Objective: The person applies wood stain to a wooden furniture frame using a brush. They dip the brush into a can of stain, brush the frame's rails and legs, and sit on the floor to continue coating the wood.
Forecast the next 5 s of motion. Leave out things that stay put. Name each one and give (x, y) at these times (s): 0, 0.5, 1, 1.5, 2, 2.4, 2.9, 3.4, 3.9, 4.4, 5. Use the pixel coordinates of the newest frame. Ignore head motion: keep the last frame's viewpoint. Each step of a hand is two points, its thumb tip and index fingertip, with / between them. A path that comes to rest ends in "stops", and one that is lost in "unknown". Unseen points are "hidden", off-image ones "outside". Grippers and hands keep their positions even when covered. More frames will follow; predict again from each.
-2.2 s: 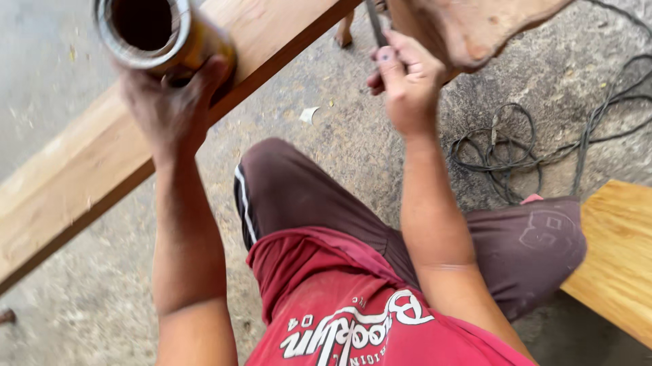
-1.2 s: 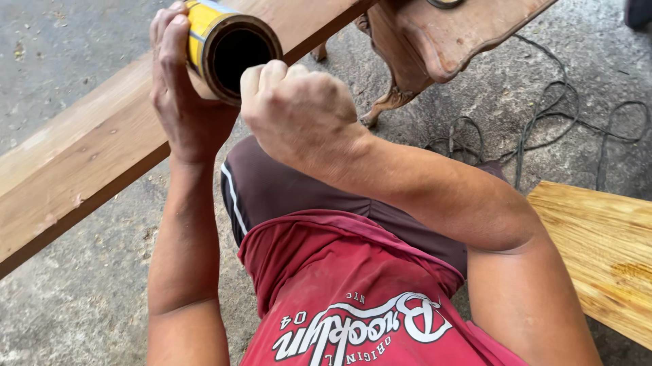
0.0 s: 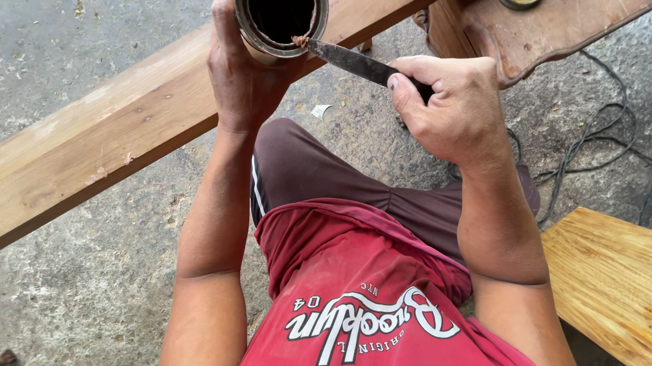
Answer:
open yellow tin can: (279, 22) (262, 23) (286, 31) (277, 31) outside outside outside outside stops
dark metal putty knife: (369, 68) (374, 49) (348, 27) (384, 29) (429, 52) (410, 33) (414, 35) (402, 28) (399, 25) (407, 29) (407, 28)
left hand: (319, 47)/outside (304, 37)/outside (317, 44)/outside (311, 43)/outside (262, 48)/outside (257, 46)/outside (266, 38)/outside stops
right hand: (396, 74)/(390, 67) (408, 70)/(406, 56) (388, 47)/(380, 31) (414, 42)/(403, 28) (424, 72)/(431, 51) (399, 52)/(408, 30) (389, 60)/(419, 36) (387, 55)/(411, 25) (381, 45)/(401, 20) (391, 53)/(414, 28) (390, 44)/(419, 17)

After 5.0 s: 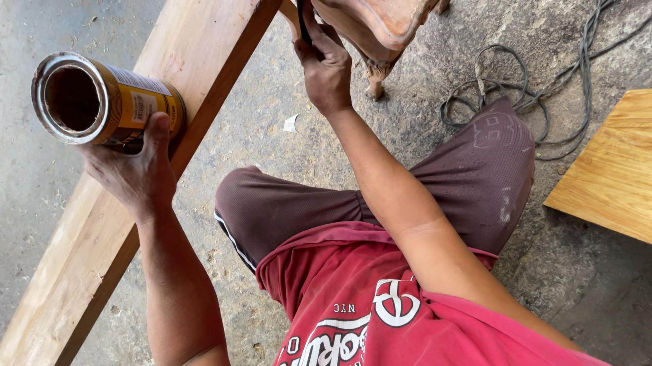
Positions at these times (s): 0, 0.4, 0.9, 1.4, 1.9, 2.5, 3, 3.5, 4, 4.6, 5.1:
dark metal putty knife: (303, 20) (311, 27) (310, 22) (299, 28) (311, 26) (301, 23) (304, 24) (308, 26) (307, 30) (299, 16) (316, 23)
left hand: (160, 123)/(86, 106) (159, 117)/(88, 104) (162, 120)/(87, 105) (164, 119)/(91, 104) (167, 120)/(93, 101) (168, 121)/(96, 103) (168, 125)/(96, 103) (168, 119)/(94, 101) (168, 126)/(101, 103) (172, 123)/(105, 105) (171, 121)/(100, 102)
right hand: (298, 43)/(305, 5) (306, 49)/(313, 12) (307, 47)/(311, 12) (302, 51)/(304, 18) (307, 44)/(308, 13) (295, 39)/(302, 2) (297, 40)/(308, 3) (302, 42)/(311, 3) (300, 46)/(308, 7) (295, 34)/outside (304, 43)/(319, 8)

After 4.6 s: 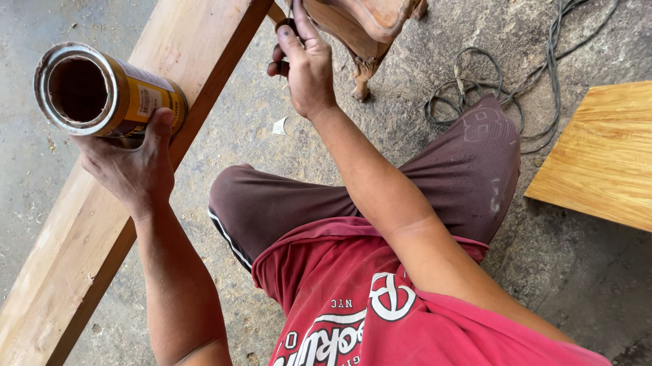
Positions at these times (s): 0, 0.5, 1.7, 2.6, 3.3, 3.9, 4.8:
open yellow tin can: (109, 96) (109, 95) (111, 96) (110, 95) (109, 96) (104, 97) (90, 109)
dark metal putty knife: (289, 16) (306, 23) (287, 19) (299, 27) (292, 29) (296, 50) (288, 44)
left hand: (166, 118)/(96, 100) (164, 115)/(91, 98) (167, 115)/(97, 100) (168, 113)/(96, 98) (165, 122)/(92, 99) (161, 119)/(90, 103) (145, 131)/(71, 115)
right hand: (285, 33)/outside (295, 41)/(308, 9) (283, 34)/(291, 0) (292, 49)/(298, 17) (289, 43)/(285, 19) (302, 76)/(296, 52) (285, 65)/(290, 37)

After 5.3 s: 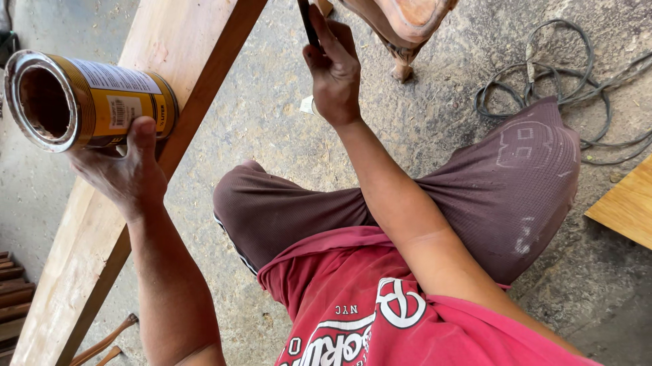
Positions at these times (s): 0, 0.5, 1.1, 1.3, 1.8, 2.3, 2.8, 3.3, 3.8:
open yellow tin can: (93, 103) (94, 103) (96, 101) (95, 102) (98, 101) (95, 102) (97, 100) (103, 96) (116, 92)
dark metal putty knife: (308, 20) (312, 17) (309, 3) (292, 18) (317, 22) (302, 16) (308, 21) (312, 25) (314, 24)
left hand: (145, 126)/(73, 103) (145, 125)/(79, 102) (147, 123)/(81, 99) (150, 125)/(79, 107) (149, 122)/(88, 97) (148, 125)/(89, 101) (153, 131)/(82, 111) (161, 117)/(95, 103) (172, 116)/(110, 95)
right hand: (303, 49)/(311, 16) (306, 51)/(309, 17) (302, 44)/(304, 5) (296, 51)/(296, 19) (315, 47)/(310, 12) (310, 49)/(307, 19) (301, 38)/(311, 9) (314, 41)/(313, 9) (320, 45)/(309, 17)

